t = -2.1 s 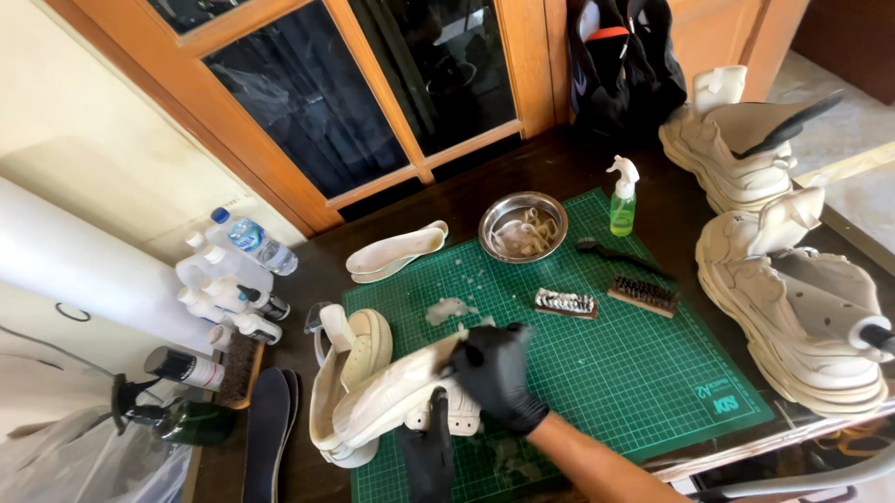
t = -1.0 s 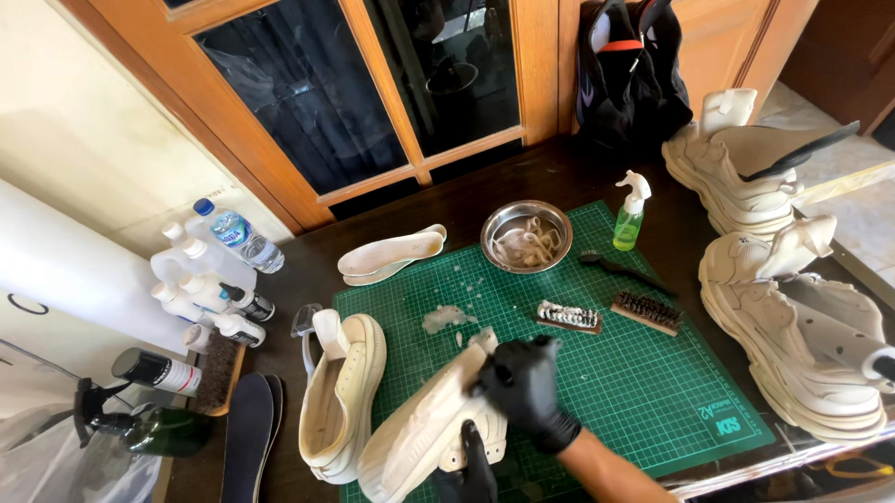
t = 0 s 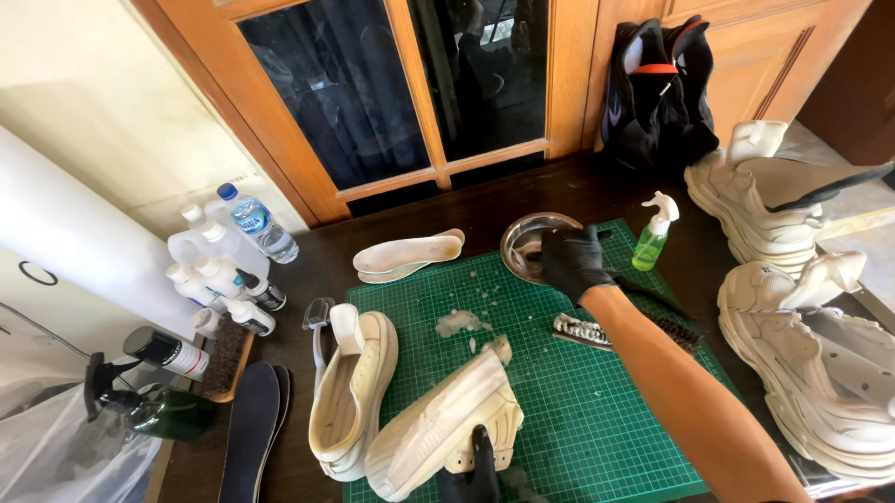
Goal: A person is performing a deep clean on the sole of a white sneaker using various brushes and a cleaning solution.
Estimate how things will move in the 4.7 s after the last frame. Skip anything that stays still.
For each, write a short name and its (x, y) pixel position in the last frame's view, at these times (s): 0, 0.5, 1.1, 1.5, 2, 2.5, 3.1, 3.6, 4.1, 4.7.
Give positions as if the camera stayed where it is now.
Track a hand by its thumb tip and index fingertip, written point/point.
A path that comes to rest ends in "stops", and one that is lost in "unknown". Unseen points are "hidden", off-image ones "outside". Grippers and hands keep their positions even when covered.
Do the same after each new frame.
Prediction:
small black-handled scrubbing brush: (562, 247) (556, 249) (524, 345) (509, 380) (504, 396) (506, 375) (506, 386) (516, 376) (516, 377) (495, 411)
left hand: (486, 433)/(460, 425) (493, 443)/(473, 431) (500, 451)/(484, 431) (491, 436)/(476, 418) (493, 449)/(482, 433) (496, 435)/(473, 417) (499, 446)/(489, 427) (505, 431)/(488, 406) (500, 420)/(483, 392) (507, 426)/(497, 401)
right hand: (551, 250)/(551, 245) (553, 250)/(564, 246) (514, 335)/(517, 347) (497, 359)/(503, 382) (495, 370)/(492, 396) (494, 359)/(507, 382) (501, 362)/(503, 384) (498, 367)/(514, 386) (493, 366)/(502, 385) (479, 385)/(495, 406)

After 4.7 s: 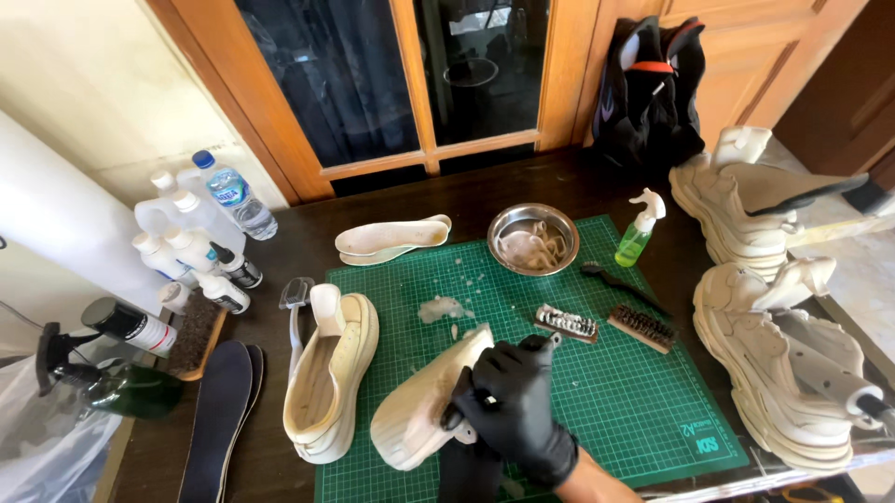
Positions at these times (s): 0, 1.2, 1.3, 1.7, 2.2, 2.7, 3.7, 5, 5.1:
white low-top sneaker: (431, 401) (440, 409) (432, 404) (432, 400) (436, 403) (439, 406) (442, 400) stops
small black-handled scrubbing brush: (485, 395) (521, 361) (497, 377) (497, 357) (508, 353) (523, 349) (531, 346) (542, 335) (511, 354)
left hand: (491, 412)/(481, 386) (492, 416)/(466, 387) (487, 407)/(470, 376) (491, 417)/(476, 387) (492, 419)/(475, 393) (489, 419)/(469, 395) (491, 429)/(476, 406) (486, 427)/(481, 405) (499, 418)/(486, 394)
right hand: (470, 369)/(486, 390) (505, 344)/(513, 367) (477, 351)/(477, 378) (489, 342)/(497, 364) (502, 334)/(510, 361) (506, 334)/(513, 351) (515, 337)/(516, 353) (530, 320)/(525, 342) (508, 332)/(507, 347)

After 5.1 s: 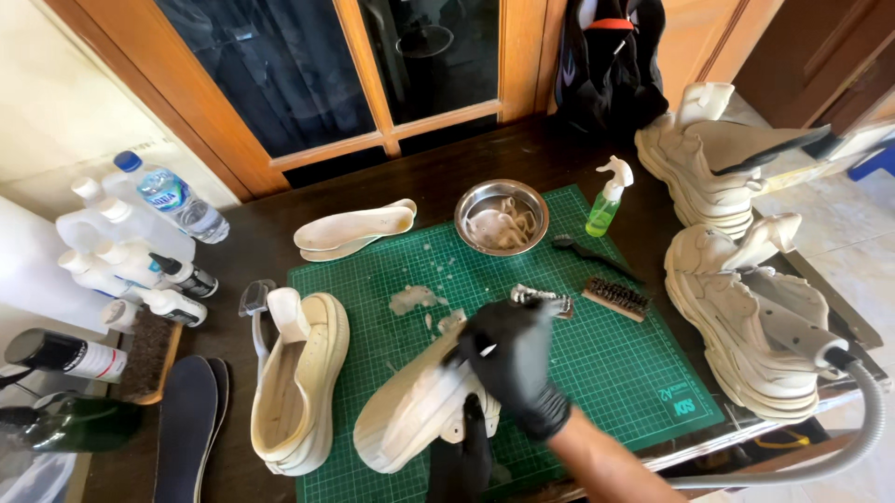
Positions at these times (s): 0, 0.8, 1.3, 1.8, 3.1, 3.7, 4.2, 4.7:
white low-top sneaker: (424, 400) (422, 398) (420, 399) (430, 393) (433, 403) (431, 391) (419, 370) (415, 391)
small black-handled scrubbing brush: (484, 348) (497, 338) (481, 361) (515, 324) (512, 330) (514, 328) (571, 332) (578, 365)
left hand: (478, 409)/(464, 386) (477, 423)/(463, 402) (476, 409)/(461, 385) (479, 421)/(468, 401) (479, 420)/(475, 402) (476, 417)/(463, 397) (450, 389)/(452, 375) (416, 403)/(416, 366)
right hand: (479, 324)/(479, 341) (481, 322)/(479, 342) (477, 336)/(478, 348) (502, 319)/(497, 336) (499, 312)/(501, 337) (497, 324)/(503, 342) (566, 310)/(571, 336) (579, 337)/(591, 376)

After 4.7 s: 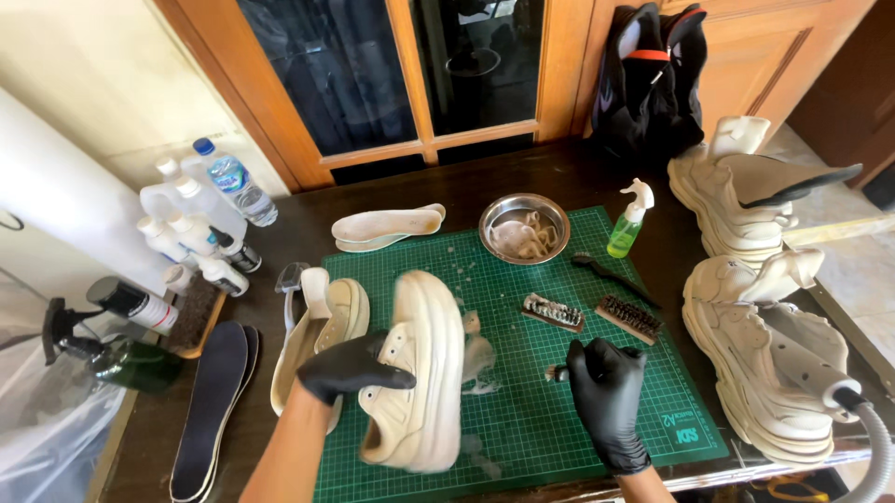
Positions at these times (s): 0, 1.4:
white low-top sneaker: (417, 373) (434, 421)
small black-handled scrubbing brush: (573, 372) (499, 351)
left hand: (415, 382)/(422, 353) (464, 359)/(453, 357)
right hand: (577, 345)/(585, 383) (468, 358)/(483, 361)

